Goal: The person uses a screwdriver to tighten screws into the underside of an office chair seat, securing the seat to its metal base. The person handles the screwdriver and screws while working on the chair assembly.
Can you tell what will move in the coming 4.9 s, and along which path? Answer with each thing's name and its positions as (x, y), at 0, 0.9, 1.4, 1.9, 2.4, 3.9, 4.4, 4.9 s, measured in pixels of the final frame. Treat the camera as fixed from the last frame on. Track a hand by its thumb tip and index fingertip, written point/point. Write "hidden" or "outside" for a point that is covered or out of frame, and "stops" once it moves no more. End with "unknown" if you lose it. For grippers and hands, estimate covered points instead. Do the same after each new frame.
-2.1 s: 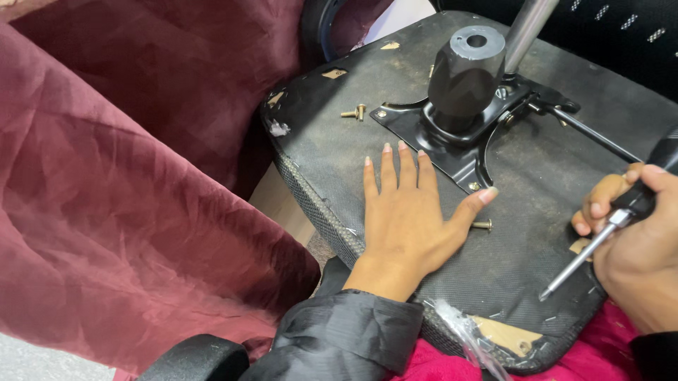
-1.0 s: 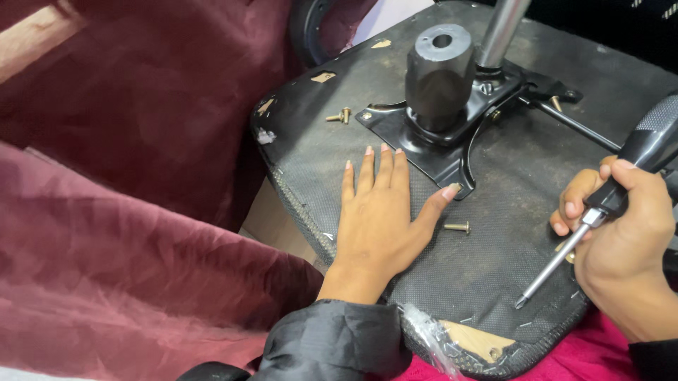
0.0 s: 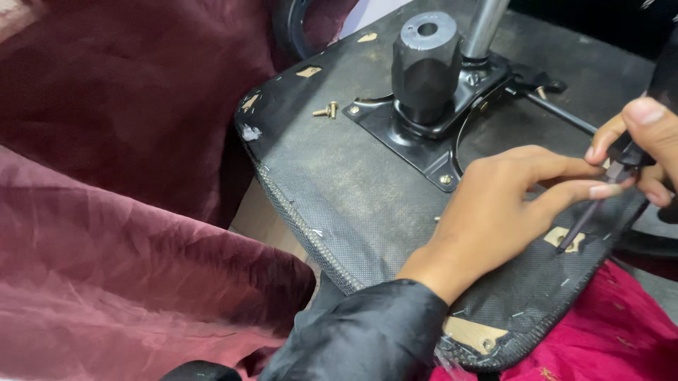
black-handled screwdriver: (627, 157) (675, 142) hidden hidden hidden outside (648, 132) (631, 124)
black office chair: (456, 148) (456, 148) (456, 148) (456, 148) hidden (479, 141) stops
left hand: (600, 189)/(595, 177) (574, 189)/(559, 193) (571, 209)/(558, 211) (562, 209)/(555, 212) (565, 215)/(556, 214) (547, 199)/(536, 197) (597, 198)/(596, 195) (595, 200)/(589, 192)
right hand: (644, 110)/(603, 160) (672, 121)/(625, 161) outside/(667, 178) unknown

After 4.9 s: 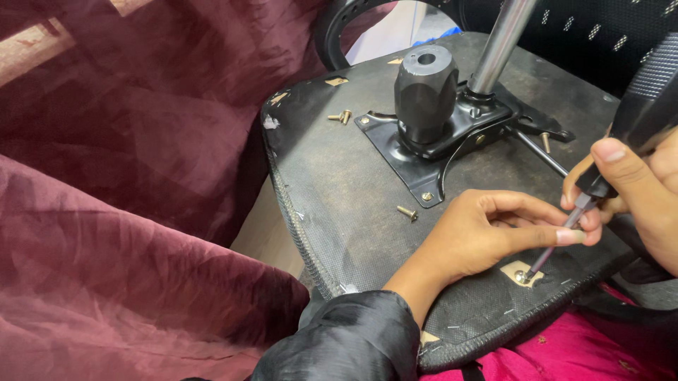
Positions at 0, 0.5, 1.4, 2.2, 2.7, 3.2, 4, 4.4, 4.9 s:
black-handled screwdriver: (608, 169) (601, 163) (606, 167) (616, 162) (611, 162) (611, 167) (614, 159) (619, 172) (627, 172)
left hand: (560, 239)/(559, 231) (563, 241)/(559, 236) (562, 238)/(570, 230) (562, 243)/(564, 238) (561, 245)/(558, 246) (566, 248)/(558, 246) (565, 247)/(569, 242) (564, 250)/(570, 247) (569, 252)/(573, 247)
right hand: (611, 147)/(583, 189) (583, 167)/(579, 164) (601, 173)/(602, 154) (591, 185)/(590, 162) (588, 185)/(580, 159) (597, 184)/(573, 157) (606, 114)/(595, 115) (566, 134)/(612, 140) (600, 162)/(648, 165)

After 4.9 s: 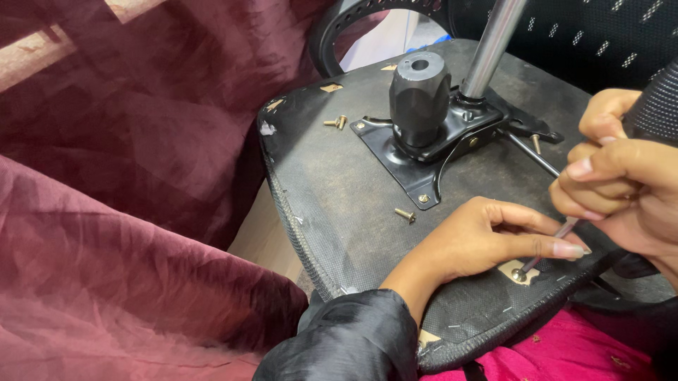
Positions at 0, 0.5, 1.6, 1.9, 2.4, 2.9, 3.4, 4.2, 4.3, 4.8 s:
black-handled screwdriver: (612, 171) (601, 163) (588, 153) (586, 152) (581, 154) (599, 158) (585, 152) stops
left hand: (561, 250)/(565, 246) (558, 248)/(560, 245) (558, 240)/(554, 238) (557, 244)/(550, 243) (560, 246)/(541, 246) (561, 254)/(533, 251) (555, 231)/(567, 222) (555, 241)/(548, 238) (558, 241)/(545, 240) (559, 241)/(540, 243)
right hand: (587, 163)/(631, 165) (569, 124)/(599, 143) (572, 126)/(557, 115) (575, 173)/(571, 149) (578, 180)/(561, 145) (583, 181)/(553, 134) (571, 174)/(565, 129) (567, 186)/(567, 137) (568, 184)/(568, 144) (580, 180)/(564, 146)

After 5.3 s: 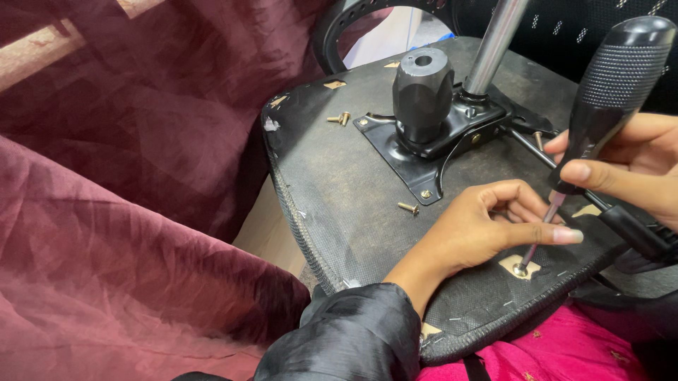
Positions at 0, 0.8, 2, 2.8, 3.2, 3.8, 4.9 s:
black-handled screwdriver: (583, 149) (579, 149) (567, 146) (572, 148) (570, 152) (568, 144) (573, 148)
left hand: (557, 234)/(545, 231) (559, 223)/(566, 225) (552, 225)/(547, 222) (554, 231)/(543, 229) (553, 235)/(540, 223) (555, 227)/(559, 218) (549, 230)/(546, 224)
right hand: (570, 172)/(558, 145) (567, 168)/(564, 135) (574, 163)/(551, 125) (571, 176)/(551, 144) (576, 177)/(543, 141) (569, 171)/(555, 120) (572, 173)/(556, 134)

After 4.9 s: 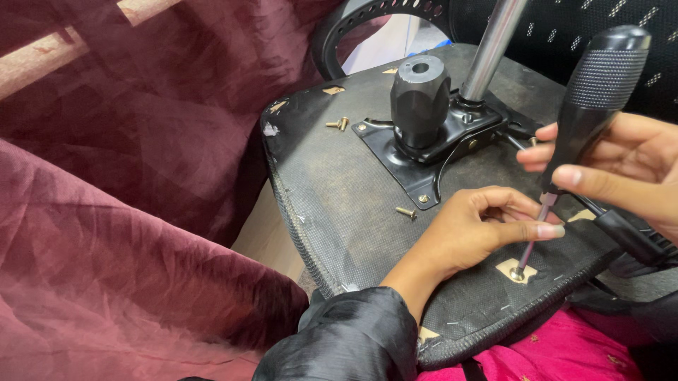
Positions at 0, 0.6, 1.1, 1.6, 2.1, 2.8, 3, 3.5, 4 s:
left hand: (547, 233)/(543, 227) (546, 225)/(545, 221) (547, 223)/(538, 225) (547, 225)/(533, 223) (550, 228)/(538, 225) (554, 223)/(557, 227) (553, 226)/(556, 225) (553, 233)/(549, 231) (554, 233)/(543, 231)
right hand: (569, 176)/(553, 138) (566, 166)/(549, 127) (561, 173)/(556, 142) (570, 166)/(550, 131) (561, 175)/(562, 140) (564, 166)/(556, 129) (560, 167)/(560, 135) (563, 168)/(553, 133) (555, 176)/(551, 131)

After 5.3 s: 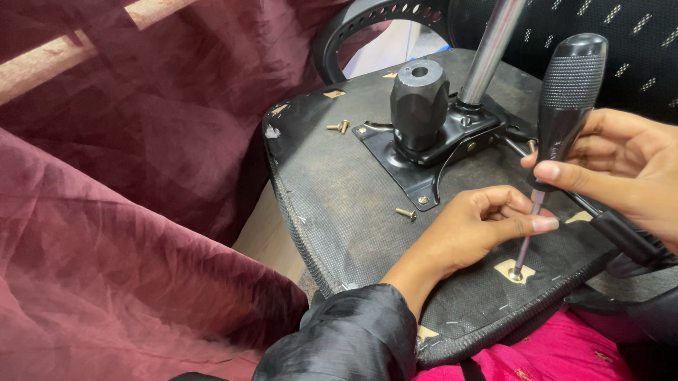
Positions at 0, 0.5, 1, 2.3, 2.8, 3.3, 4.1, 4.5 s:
black-handled screwdriver: (552, 155) (554, 155) (551, 157) (558, 155) (552, 156) (555, 155) (555, 155) (566, 153)
left hand: (543, 225)/(543, 226) (544, 230)/(530, 232) (544, 232)/(524, 231) (544, 227)/(541, 227) (548, 232)/(531, 228) (545, 231)/(527, 229) (545, 217)/(552, 228) (545, 223)/(548, 228)
right hand: (549, 172)/(547, 148) (548, 181)/(545, 147) (556, 180)/(539, 146) (543, 181)/(534, 150) (551, 177)/(528, 141) (542, 190)/(535, 162) (561, 160)/(540, 141) (553, 174)/(543, 145)

